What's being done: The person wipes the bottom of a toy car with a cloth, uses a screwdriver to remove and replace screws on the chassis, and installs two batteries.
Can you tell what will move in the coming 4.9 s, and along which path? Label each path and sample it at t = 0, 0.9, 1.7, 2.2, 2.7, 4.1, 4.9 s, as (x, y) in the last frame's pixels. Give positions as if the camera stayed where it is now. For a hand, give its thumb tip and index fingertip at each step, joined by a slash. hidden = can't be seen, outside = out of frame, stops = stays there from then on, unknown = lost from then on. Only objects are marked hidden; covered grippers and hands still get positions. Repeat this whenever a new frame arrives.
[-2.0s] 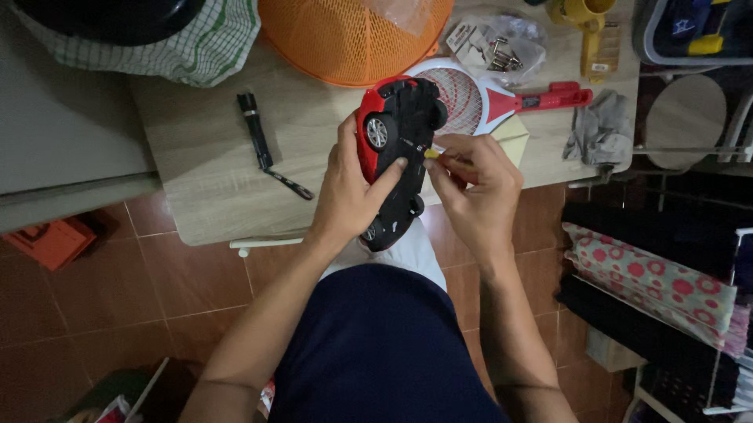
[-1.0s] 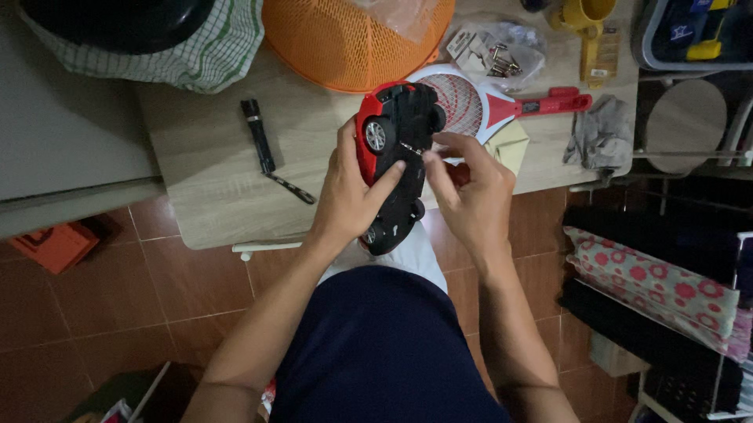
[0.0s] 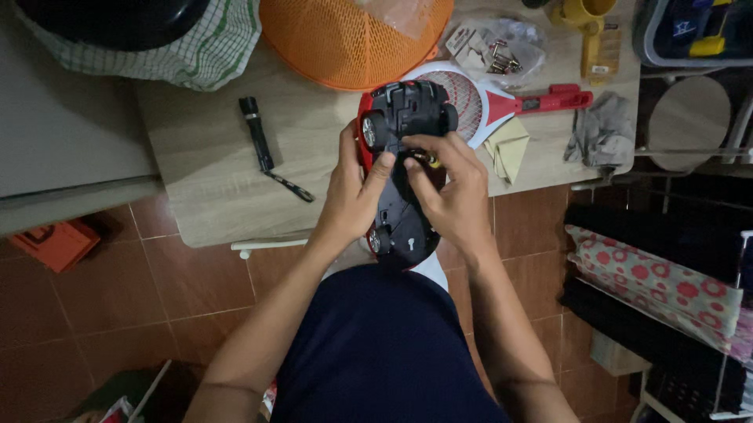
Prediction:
red and black toy car: (404, 172) (402, 175) (397, 176) (392, 176) (393, 181) (389, 175) (382, 148)
red and yellow screwdriver: (435, 163) (447, 170) (451, 158) (445, 158) (447, 157) (432, 182) (442, 194)
left hand: (390, 153)/(364, 117) (380, 148)/(365, 117) (371, 145)/(356, 118) (375, 147)/(356, 118) (370, 144)/(362, 124) (363, 140)/(354, 119) (368, 138)/(337, 109)
right hand: (410, 162)/(412, 141) (428, 162)/(428, 130) (422, 155)/(431, 141) (416, 154)/(414, 143) (416, 153)/(414, 142) (398, 183)/(401, 166) (403, 174)/(411, 159)

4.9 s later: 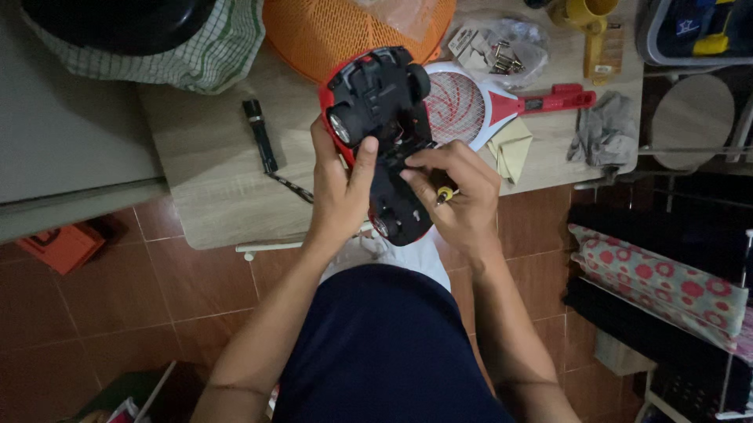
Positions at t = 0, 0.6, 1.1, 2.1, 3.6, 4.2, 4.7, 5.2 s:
red and black toy car: (385, 148) (385, 149) (380, 142) (390, 157) (387, 141) (383, 139) (380, 133) (379, 129)
red and yellow screwdriver: (445, 194) (443, 193) (442, 196) (429, 197) (422, 199) (423, 188) (420, 187) (412, 187)
left hand: (371, 138)/(340, 110) (366, 136)/(338, 106) (360, 135)/(335, 108) (373, 153)/(377, 136) (369, 155)/(385, 140) (375, 151)/(386, 139) (370, 149)/(383, 138) (367, 148)/(377, 133)
right hand: (406, 173)/(414, 159) (399, 182)/(412, 167) (402, 175)/(423, 164) (392, 165)/(404, 150) (427, 196)/(407, 158) (428, 179)/(429, 158) (425, 181)/(427, 161) (416, 186)/(423, 162)

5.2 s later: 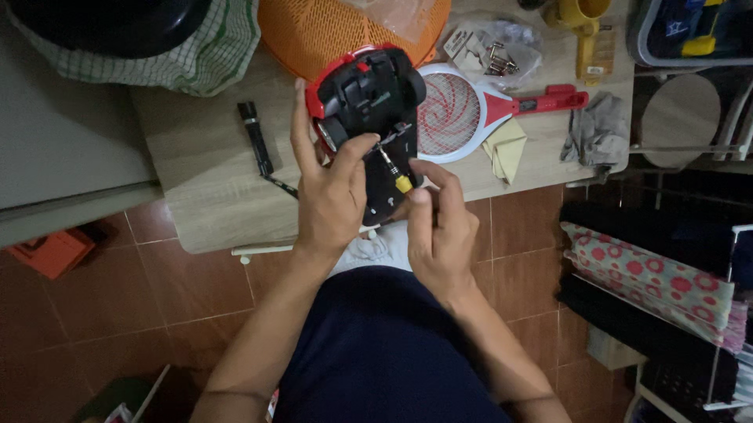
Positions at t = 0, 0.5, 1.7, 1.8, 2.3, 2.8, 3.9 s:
red and black toy car: (374, 132) (375, 132) (368, 137) (370, 137) (369, 138) (382, 159) (372, 156)
red and yellow screwdriver: (408, 189) (412, 188) (402, 186) (407, 186) (410, 188) (437, 158) (422, 158)
left hand: (362, 150)/(373, 135) (362, 150)/(374, 137) (358, 149)/(370, 136) (363, 152)/(373, 141) (350, 151)/(365, 132) (366, 154)/(368, 130) (366, 138)/(353, 105)
right hand: (412, 189)/(419, 164) (411, 187)/(419, 163) (410, 185)/(414, 158) (412, 182)/(413, 160) (405, 193)/(411, 158) (423, 161)/(418, 147) (396, 162)/(415, 166)

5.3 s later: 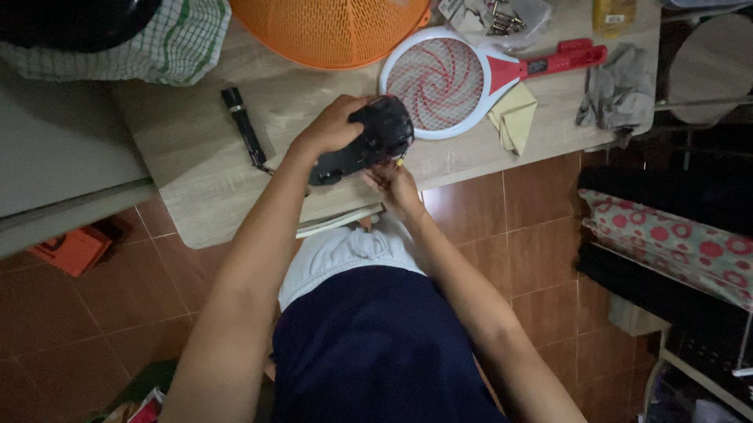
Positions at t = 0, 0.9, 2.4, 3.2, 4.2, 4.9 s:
red and black toy car: (359, 141) (358, 131) (389, 107) stops
red and yellow screwdriver: (398, 163) (456, 149) (482, 125) stops
light blue battery with wire connector: hidden hidden hidden hidden (501, 15) (547, 2)
clear plastic bag of batteries: (500, 18) (500, 18) outside (510, 5) (510, 5) (503, 4)
left hand: (360, 128)/(374, 96) (376, 105)/(386, 90) (509, 4)/outside outside outside (485, 10)/outside
right hand: (377, 166)/(376, 158) (444, 151)/(451, 146) (531, 26)/outside (491, 20)/outside (490, 27)/(502, 5) (502, 21)/(504, 6)

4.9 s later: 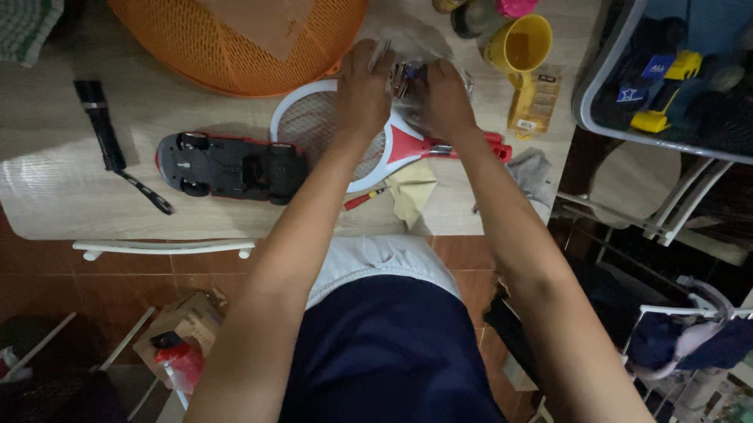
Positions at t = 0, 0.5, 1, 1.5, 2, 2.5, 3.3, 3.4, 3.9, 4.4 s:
blue battery with wire connector: (407, 73) (440, 113) (442, 141) (454, 196) (422, 235) (413, 252) (436, 310) (442, 284) (542, 301) (533, 315)
light blue battery with wire connector: (440, 100) (461, 125) (500, 180) (532, 215) (514, 245) (511, 259) (549, 276) (570, 276) (606, 309) (591, 322)
clear plastic bag of batteries: (411, 78) (432, 80) stops
left hand: (386, 81)/(393, 43) (436, 125)/(450, 103) (418, 142)/(441, 113) (439, 199)/(454, 173) (461, 259)/(458, 215) (460, 266)/(467, 245) (457, 326)/(484, 290) (454, 313)/(496, 239) (478, 268)/(517, 266) (483, 333)/(509, 290)
right hand: (422, 87)/(427, 71) (454, 126)/(437, 123) (505, 191)/(494, 130) (562, 219)/(543, 183) (527, 251)/(520, 218) (528, 263)/(526, 239) (571, 286)/(578, 243) (587, 309)/(590, 262) (582, 321)/(553, 264) (573, 348)/(555, 291)

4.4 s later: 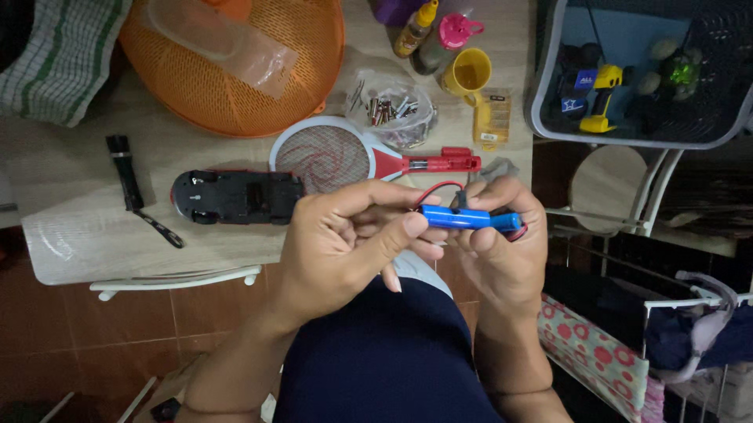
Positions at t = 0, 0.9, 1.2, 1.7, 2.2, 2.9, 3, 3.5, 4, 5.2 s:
blue battery with wire connector: (454, 217) (435, 221) (431, 221) (427, 222) (382, 197) (372, 198) (372, 199) (359, 191) (375, 201) (369, 190)
light blue battery with wire connector: (500, 222) (483, 223) (481, 222) (473, 222) (454, 202) (442, 212) (440, 213) (430, 229) (436, 212) (426, 210)
left hand: (414, 223)/(432, 198) (408, 236)/(416, 206) (402, 237)/(411, 205) (408, 243)/(405, 214) (370, 213)/(366, 185) (359, 217)/(354, 193) (360, 217)/(354, 188) (340, 210)/(337, 179) (358, 218)/(354, 188) (357, 209)/(355, 181)
right hand: (486, 238)/(477, 212) (466, 240)/(459, 214) (461, 238)/(456, 209) (460, 231)/(445, 211) (471, 215)/(448, 171) (467, 216)/(467, 189) (465, 219)/(465, 188) (449, 206)/(438, 206) (468, 186)/(440, 195) (445, 221)/(428, 193)

